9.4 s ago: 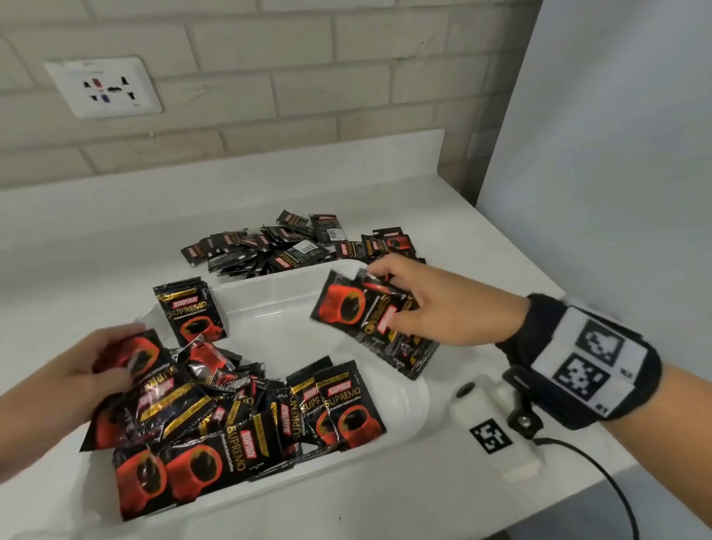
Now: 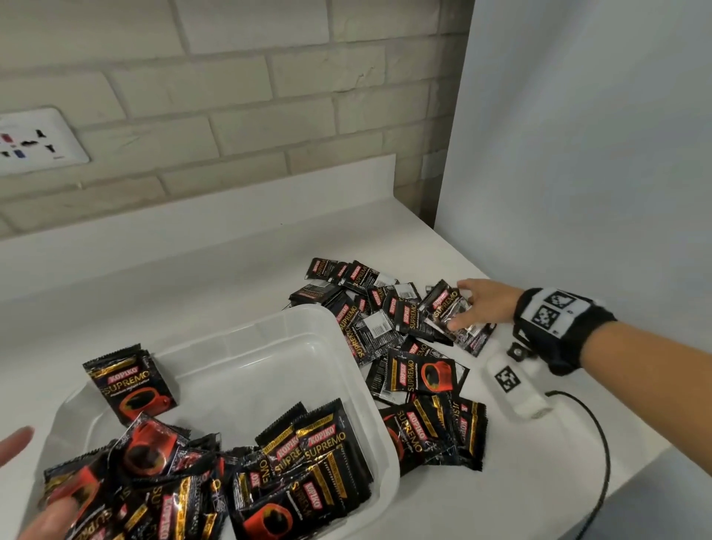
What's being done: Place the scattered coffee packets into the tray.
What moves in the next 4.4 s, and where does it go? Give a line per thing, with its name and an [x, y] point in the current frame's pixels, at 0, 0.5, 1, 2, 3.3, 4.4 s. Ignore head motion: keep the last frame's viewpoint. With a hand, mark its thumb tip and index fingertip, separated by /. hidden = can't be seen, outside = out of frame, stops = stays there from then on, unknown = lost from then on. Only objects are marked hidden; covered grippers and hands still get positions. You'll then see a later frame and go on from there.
bunch of black coffee packets: [454, 315] [426, 318] [421, 303] [237, 412] [252, 453] [252, 453]
bunch of black coffee packets: [434, 430] [434, 430] [434, 430] [434, 430] [434, 432] [449, 361]
right hand: [445, 329]/[452, 291] [426, 338]/[436, 312] [422, 322]/[423, 285] [375, 374]/[372, 267] [428, 443]/[426, 404] [440, 362]/[444, 324]

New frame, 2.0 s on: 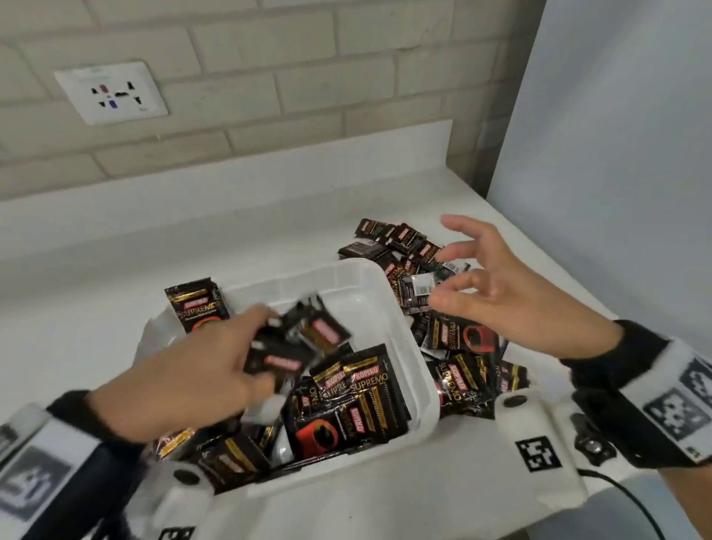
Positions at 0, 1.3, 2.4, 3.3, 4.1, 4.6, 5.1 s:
bunch of black coffee packets: [295, 340] [305, 378] [305, 378] [305, 378] hidden hidden hidden
bunch of black coffee packets: [472, 384] [475, 383] [497, 318] [239, 269] [148, 404] [161, 380] [161, 380]
left hand: [286, 375]/[295, 339] [288, 405]/[291, 323] [360, 413]/[353, 299] [309, 292]/[293, 256] [189, 420]/[127, 358] unknown
right hand: [433, 304]/[435, 210] [467, 393]/[468, 359] [486, 321]/[494, 284] [375, 358]/[389, 241] [459, 328]/[459, 275] unknown

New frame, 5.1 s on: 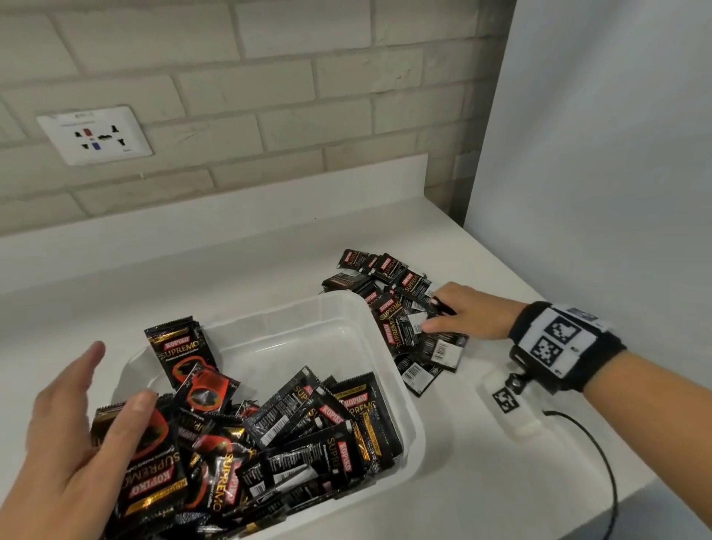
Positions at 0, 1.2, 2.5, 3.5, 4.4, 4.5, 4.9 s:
bunch of black coffee packets: hidden [342, 301] [286, 331] [264, 335] [263, 425] [265, 457] [249, 465]
bunch of black coffee packets: hidden [420, 356] [424, 315] [398, 318] [317, 451] [314, 454] [327, 421]

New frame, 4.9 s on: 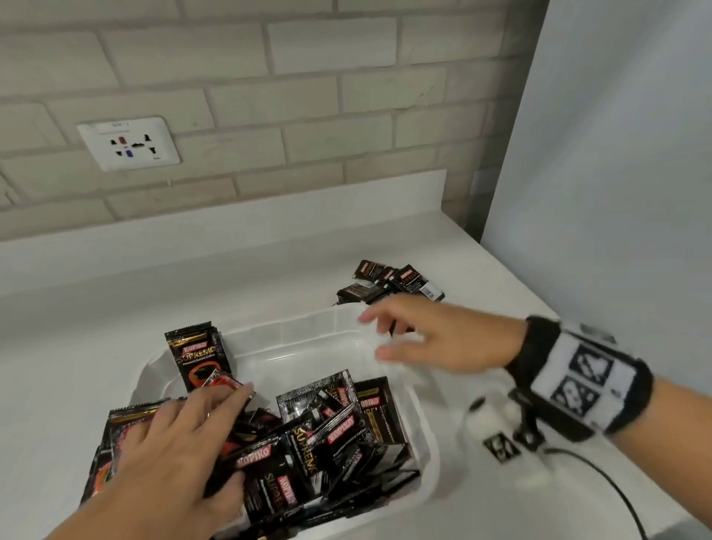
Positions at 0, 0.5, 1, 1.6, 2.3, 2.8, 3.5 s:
bunch of black coffee packets: [418, 283] [404, 284] [407, 257] [242, 283] [150, 434] [163, 447] [164, 451]
bunch of black coffee packets: [358, 293] [358, 293] [358, 293] [358, 293] [361, 301] [360, 276] [371, 379]
left hand: [241, 497]/[253, 401] [241, 404]/[267, 314] [311, 291]/[306, 257] [263, 296]/[258, 276] [163, 406]/[145, 429] [161, 418]/[144, 386] [136, 421]/[144, 373]
right hand: [370, 348]/[352, 317] [394, 288]/[406, 260] [399, 246]/[388, 244] [399, 308]/[360, 272] [372, 324]/[339, 303] [373, 277]/[351, 263] [364, 383]/[343, 348]

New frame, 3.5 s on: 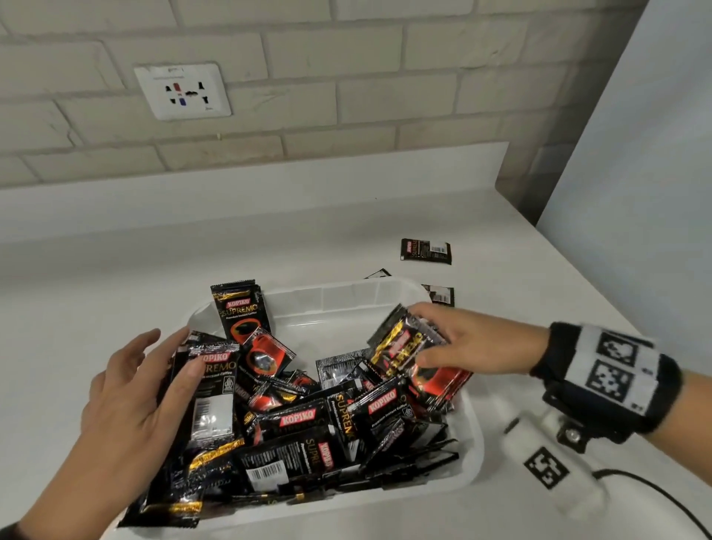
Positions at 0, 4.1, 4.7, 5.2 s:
bunch of black coffee packets: [417, 356] [422, 406] [422, 406] hidden
bunch of black coffee packets: [378, 275] [377, 284] [385, 337] [381, 380]
left hand: [190, 367]/[194, 322] [141, 351]/[158, 316] [167, 383]/[179, 328] [171, 426]/[180, 337]
right hand: [408, 359]/[387, 320] [385, 283]/[376, 276] [367, 362]/[348, 315] [385, 390]/[364, 339]

